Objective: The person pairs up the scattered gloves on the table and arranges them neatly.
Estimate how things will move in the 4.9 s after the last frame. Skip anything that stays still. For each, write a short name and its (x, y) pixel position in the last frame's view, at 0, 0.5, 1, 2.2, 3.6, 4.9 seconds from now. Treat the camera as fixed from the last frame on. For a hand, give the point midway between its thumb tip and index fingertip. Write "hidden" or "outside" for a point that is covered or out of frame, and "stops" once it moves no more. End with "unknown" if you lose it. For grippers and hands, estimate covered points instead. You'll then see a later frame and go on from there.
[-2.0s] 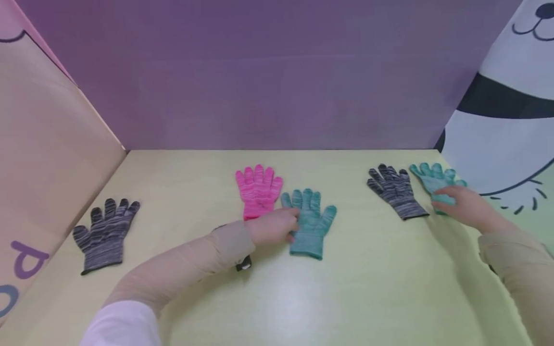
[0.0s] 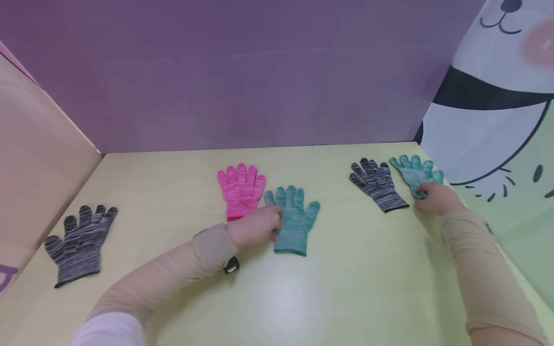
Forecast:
teal knit glove: (419, 178) (419, 177) (420, 176) (420, 157) (353, 188) (350, 216)
right hand: (417, 196) (421, 193) (433, 191) (442, 157) (374, 187) (359, 244)

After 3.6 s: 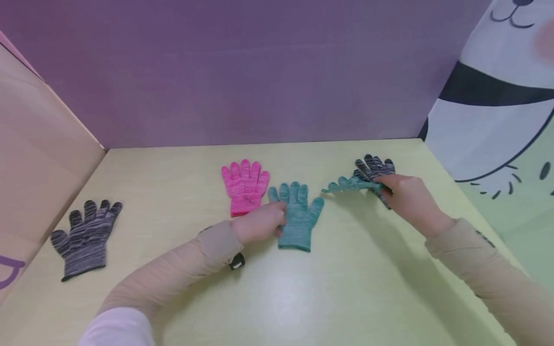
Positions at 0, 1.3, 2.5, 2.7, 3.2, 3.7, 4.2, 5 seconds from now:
teal knit glove: (358, 185) (355, 213) (352, 215) (353, 216) (355, 217) stops
left hand: (284, 234) (284, 234) (285, 234) (285, 234) (289, 223) (313, 216) (338, 226) (346, 222)
right hand: (379, 184) (363, 241) (357, 245) (357, 244) (362, 229) (377, 212) (377, 215) (371, 215)

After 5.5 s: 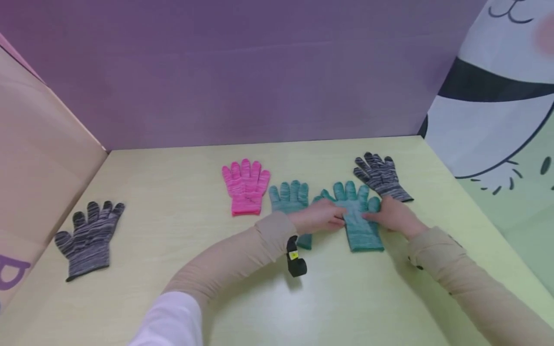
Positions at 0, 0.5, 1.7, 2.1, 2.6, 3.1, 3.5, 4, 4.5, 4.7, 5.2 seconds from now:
teal knit glove: (357, 215) (359, 216) (357, 216) (357, 217) (357, 215) (355, 202) (339, 195) (314, 196) (299, 205) stops
left hand: (348, 218) (345, 210) (341, 208) (343, 211) (345, 211) (342, 197) (324, 185) (302, 188) (288, 201) (286, 206) (285, 207)
right hand: (372, 214) (370, 219) (367, 216) (367, 217) (367, 216) (364, 202) (350, 192) (325, 194) (311, 204) (311, 210) (306, 206)

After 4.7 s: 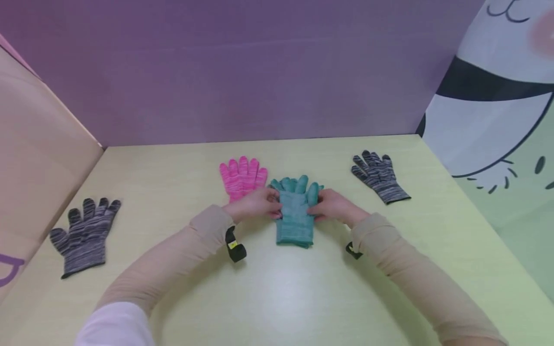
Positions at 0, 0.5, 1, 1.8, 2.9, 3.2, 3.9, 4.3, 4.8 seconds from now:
left hand: (283, 204) (282, 205) (278, 205) (277, 210) (277, 212) (276, 201) (268, 187) stops
right hand: (309, 208) (304, 204) (300, 208) (307, 209) (292, 239) stops

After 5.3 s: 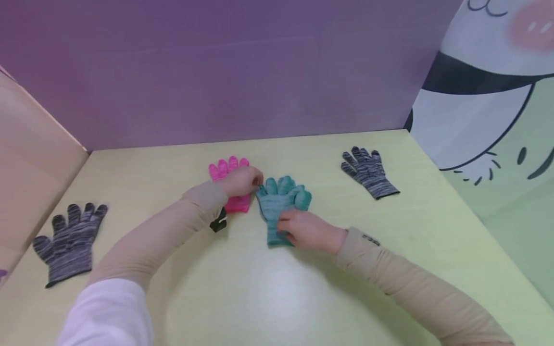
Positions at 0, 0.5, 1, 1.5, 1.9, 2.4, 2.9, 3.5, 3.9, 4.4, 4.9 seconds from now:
left hand: (262, 188) (262, 183) (262, 181) (264, 187) (263, 186) (266, 182) (278, 177) (277, 180) stops

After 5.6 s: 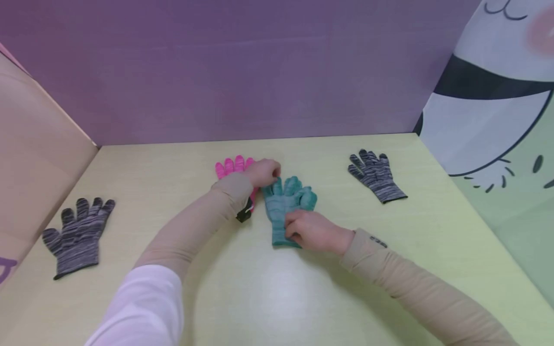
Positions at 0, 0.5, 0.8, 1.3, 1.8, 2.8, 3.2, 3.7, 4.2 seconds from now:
left hand: (278, 179) (289, 178) (290, 179) (290, 177) (297, 179) (288, 179) (287, 176) (286, 185) (284, 228)

